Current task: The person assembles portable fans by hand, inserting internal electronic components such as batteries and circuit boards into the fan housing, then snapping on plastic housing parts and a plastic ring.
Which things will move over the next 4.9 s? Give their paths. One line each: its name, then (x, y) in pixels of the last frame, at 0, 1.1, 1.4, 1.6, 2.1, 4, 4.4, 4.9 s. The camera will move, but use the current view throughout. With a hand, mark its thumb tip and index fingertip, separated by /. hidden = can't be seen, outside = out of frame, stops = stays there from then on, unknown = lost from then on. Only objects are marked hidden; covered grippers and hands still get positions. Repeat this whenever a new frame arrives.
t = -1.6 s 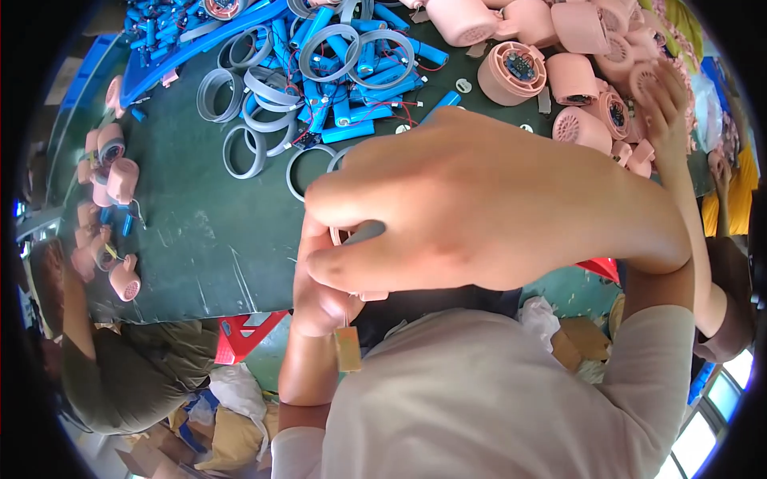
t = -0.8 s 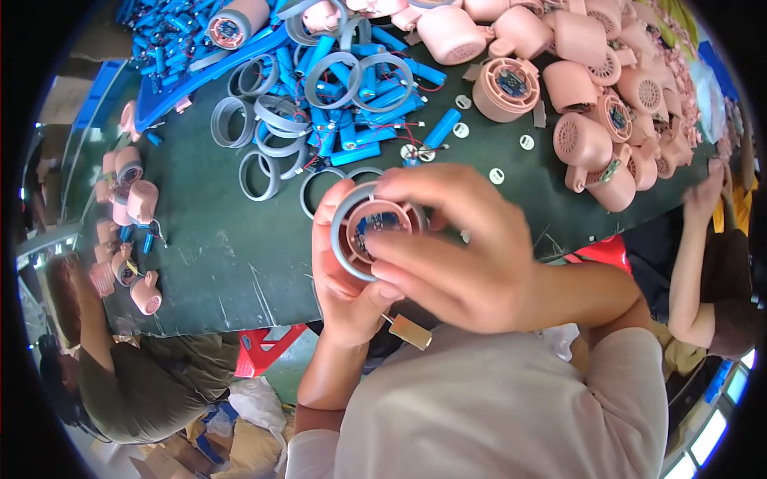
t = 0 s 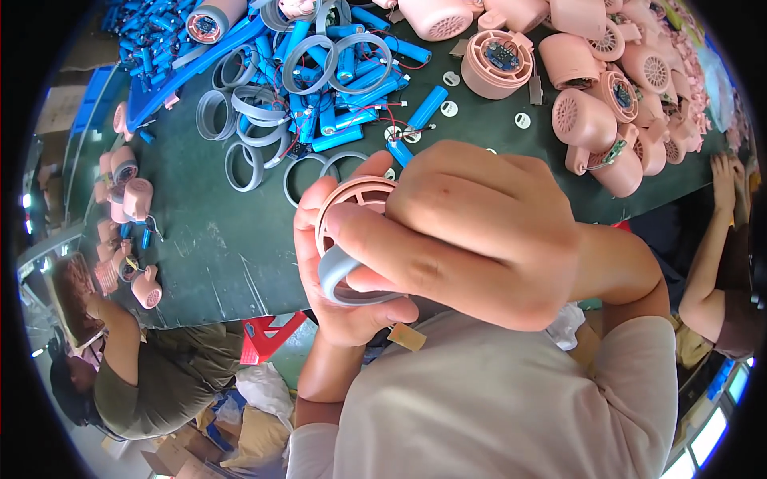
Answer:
pink fan housing: (360, 216) (242, 246) (279, 204) stops
gray plastic ring: (360, 275) (239, 247) (277, 205) stops
left hand: (417, 323)/(325, 169) (280, 266)/(250, 226) (289, 248)/(251, 209) (312, 300)/(298, 286) (306, 291)/(297, 275) (332, 242)/(314, 220) (335, 240)/(323, 226) (311, 243)/(305, 242)
right hand: (380, 260)/(356, 216) (400, 114)/(383, 109) (400, 145)/(388, 136) (392, 147)/(385, 136) (377, 127)/(386, 118) (352, 223)/(333, 219) (355, 233)/(344, 233) (331, 260)/(305, 242)

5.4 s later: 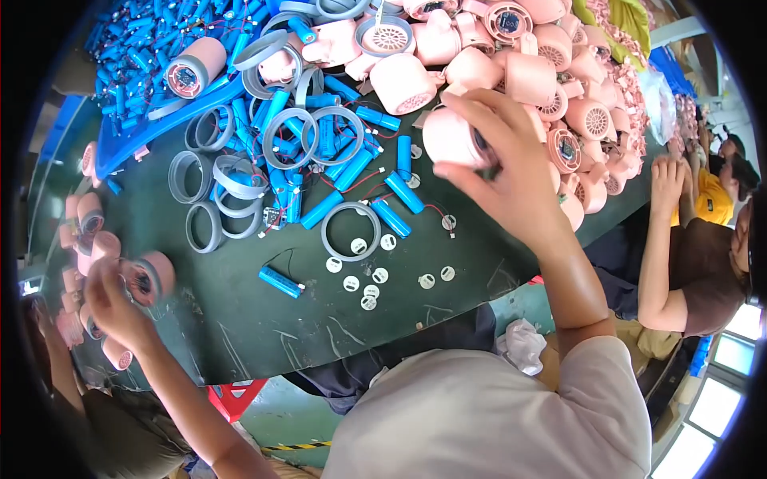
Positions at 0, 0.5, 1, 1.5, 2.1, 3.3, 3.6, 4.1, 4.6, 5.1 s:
pink fan housing: (147, 279) (132, 242) stops
pink fan housing: (459, 138) (365, 292) (342, 287) (342, 287) (342, 287) (269, 312) (214, 300) (391, 332) (407, 356) (337, 349)
gray plastic ring: (141, 281) (122, 242) stops
gray plastic ring: (291, 138) (291, 138) (291, 138) (291, 138) (291, 138) (302, 195) (329, 234) (379, 261) (393, 291) (377, 284)
blue battery with wires: (404, 192) (404, 192) (419, 237) hidden hidden (328, 351) (291, 321) (297, 299) (297, 299) (275, 299)
left hand: (105, 276)/(97, 270) (362, 313)/(373, 295) (350, 339)/(347, 332) (367, 335)/(342, 309) (344, 312)/(342, 309) (321, 309)/(227, 281) (268, 278)/(162, 287) (392, 338)/(406, 338) (409, 348)/(426, 361) (388, 349)/(334, 298)
right hand: (452, 176)/(440, 108) (465, 255)/(449, 233) (437, 257)/(446, 248) (381, 326)/(359, 321) (370, 327)/(357, 309) (357, 245)/(337, 222) (374, 270)/(367, 260) (425, 274)/(411, 267) (391, 266)/(343, 260) (384, 242)/(349, 234)

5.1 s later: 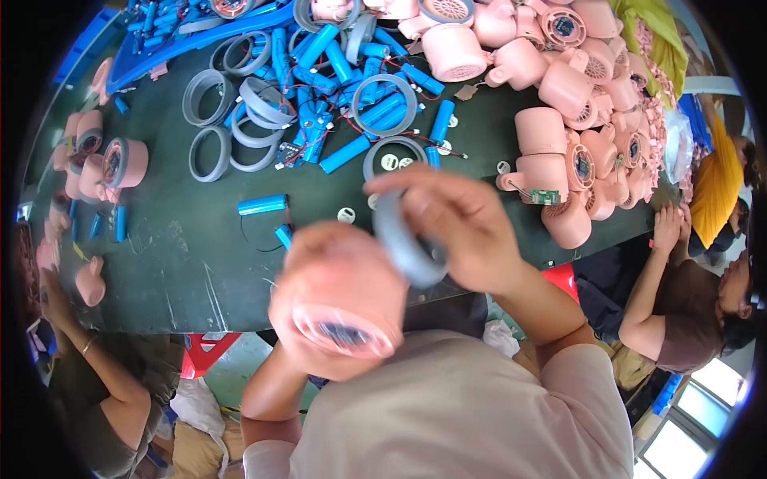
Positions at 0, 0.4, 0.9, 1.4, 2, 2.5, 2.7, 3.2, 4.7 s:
pink fan housing: (345, 305) (355, 234) (354, 237) (374, 242) (99, 132) (113, 112) stops
pink fan housing: (454, 51) (454, 51) (454, 51) (454, 51) (454, 51) (454, 51) (451, 55) (303, 203) (293, 223)
gray plastic ring: (409, 237) (371, 258) (371, 268) (401, 259) (110, 122) hidden hidden hidden hidden
blue battery with wires: (285, 237) (287, 241) (289, 246) (290, 251) (141, 190) (122, 197) stops
blue battery with wires: (262, 205) (262, 205) (262, 205) (262, 205) (262, 205) (495, 323) (541, 278) (480, 236) hidden
left hand: (393, 315)/(351, 248) (410, 312)/(330, 168) (411, 330)/(319, 172) (420, 281)/(395, 204) (125, 130)/(75, 124) (421, 95)/(444, 62) (445, 77)/(449, 21) (285, 230)/(290, 206) (314, 275)/(311, 264)
right hand: (417, 197)/(378, 183) (382, 241)/(378, 197) (390, 257)/(380, 206) (360, 225)/(352, 188) (320, 271)/(316, 260) (436, 277)/(425, 270) (494, 248)/(477, 251) (426, 238)/(422, 230) (347, 315)/(322, 280)

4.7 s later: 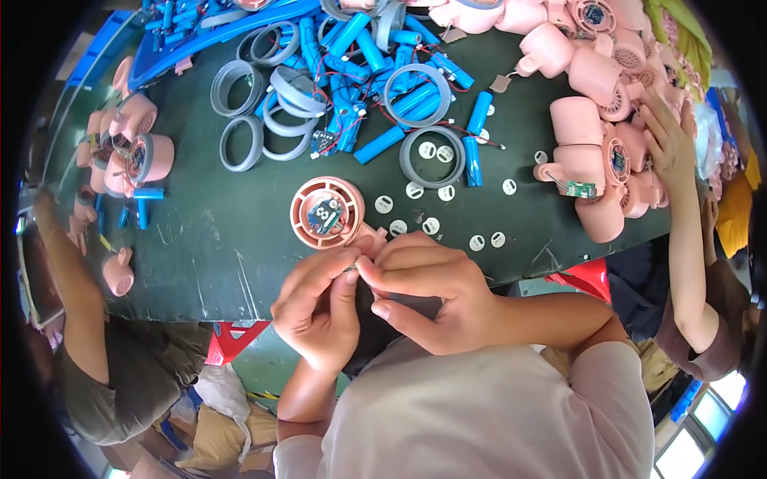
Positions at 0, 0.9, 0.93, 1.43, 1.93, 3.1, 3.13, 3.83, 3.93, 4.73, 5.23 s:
pink fan housing: (327, 213) (328, 219) (322, 225) (375, 219) hidden (161, 181) (151, 175) stops
pink fan housing: (578, 170) (578, 170) (578, 170) (578, 170) (578, 170) (578, 170) (578, 170) (448, 256) (399, 266) (337, 231) (321, 227)
gray plastic ring: (416, 95) (404, 53) (396, 34) (391, 247) (398, 264) (167, 177) (156, 168) stops
gray plastic ring: hidden hidden hidden hidden hidden hidden hidden hidden hidden (563, 142) (631, 151)
blue battery with wires: hidden (386, 292) (386, 292) (414, 304) hidden (204, 264) (187, 258) (172, 257) stops
left hand: (348, 266)/(346, 255) (369, 231)/(311, 177) (366, 237)/(294, 183) (409, 292)/(338, 159) unknown
right hand: (382, 306)/(357, 271) (408, 103)/(402, 45) (424, 99)/(416, 38) (402, 226)/(400, 176) (403, 249)/(406, 190) (521, 142)/(533, 110) (533, 140)/(544, 111) (439, 296)/(437, 191) (392, 263)/(394, 177) (546, 188)/(573, 154) (674, 151)/(634, 94)

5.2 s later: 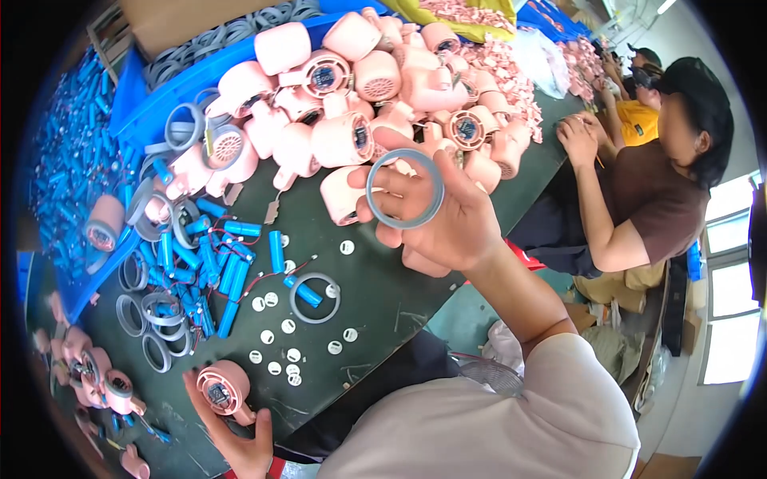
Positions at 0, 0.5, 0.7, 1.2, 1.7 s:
pink fan housing: (223, 387) (195, 409) (215, 408) (231, 374) (241, 377)
gray plastic ring: (405, 188) (405, 166) (355, 197) (287, 397) (263, 398)
left hand: (250, 409)/(188, 374) (233, 425)/(166, 393) (247, 429)/(182, 366) (321, 412)/(209, 338) (320, 415)/(222, 338)
right hand: (455, 144)/(378, 134) (439, 132)/(394, 125) (352, 175)/(363, 173) (276, 367)/(233, 347) (273, 397)/(229, 367)

